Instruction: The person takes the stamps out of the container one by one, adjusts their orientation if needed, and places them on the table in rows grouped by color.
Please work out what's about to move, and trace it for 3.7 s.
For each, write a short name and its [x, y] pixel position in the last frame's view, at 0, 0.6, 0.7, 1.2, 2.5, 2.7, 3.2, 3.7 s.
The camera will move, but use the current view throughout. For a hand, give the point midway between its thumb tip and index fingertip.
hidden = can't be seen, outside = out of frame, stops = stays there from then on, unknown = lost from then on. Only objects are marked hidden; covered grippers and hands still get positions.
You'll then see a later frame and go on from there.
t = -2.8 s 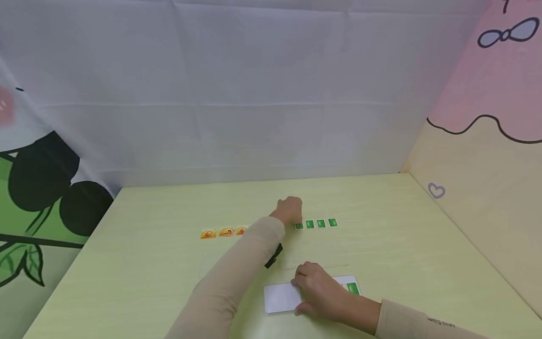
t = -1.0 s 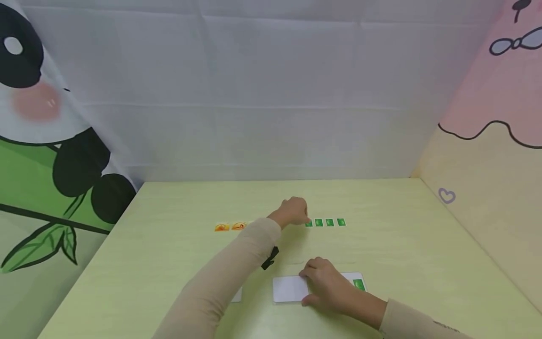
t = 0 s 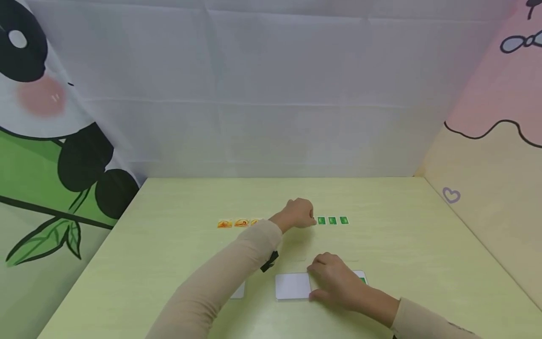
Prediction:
left hand: [305, 222] [305, 224] [305, 224] [308, 228] [315, 240] [316, 241] [321, 250] unknown
right hand: [301, 283] [309, 278] [310, 278] [318, 277] [339, 280] [342, 280] [349, 283] unknown

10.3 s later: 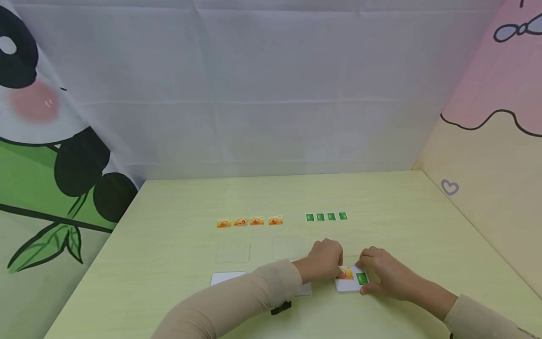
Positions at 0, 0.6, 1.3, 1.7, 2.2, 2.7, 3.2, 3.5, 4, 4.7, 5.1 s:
orange stamp: [345, 273] [344, 272] [342, 273] [341, 273] [340, 272] [336, 272] [331, 272] [328, 272] [323, 269] [314, 269] [310, 269]
left hand: [333, 271] [333, 269] [331, 270] [330, 268] [329, 267] [324, 267] [319, 266] [317, 266] [311, 264] [303, 263] [298, 263]

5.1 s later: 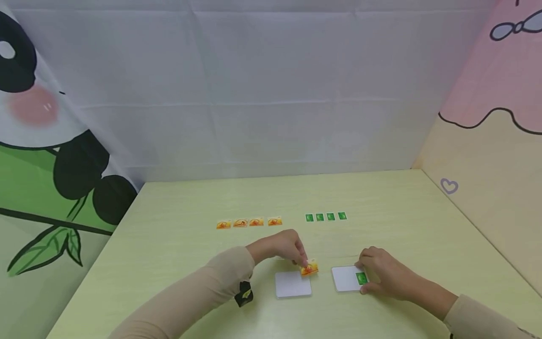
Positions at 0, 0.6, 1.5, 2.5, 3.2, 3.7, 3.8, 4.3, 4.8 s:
orange stamp: [309, 269] [300, 269] [288, 268] [266, 264] [248, 264] [239, 257] [238, 255] [230, 251] [219, 250]
left hand: [297, 263] [289, 264] [277, 263] [254, 260] [237, 261] [228, 256] [227, 254] [220, 249] [209, 249]

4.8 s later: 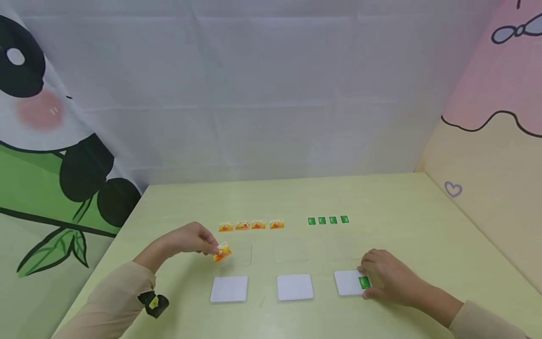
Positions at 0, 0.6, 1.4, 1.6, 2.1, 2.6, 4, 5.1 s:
orange stamp: [221, 252] [213, 251] [210, 248] [210, 246] [209, 242] [208, 239] [209, 230] [209, 228]
left hand: [211, 251] [203, 250] [200, 245] [200, 244] [199, 239] [198, 237] [201, 227] [203, 225]

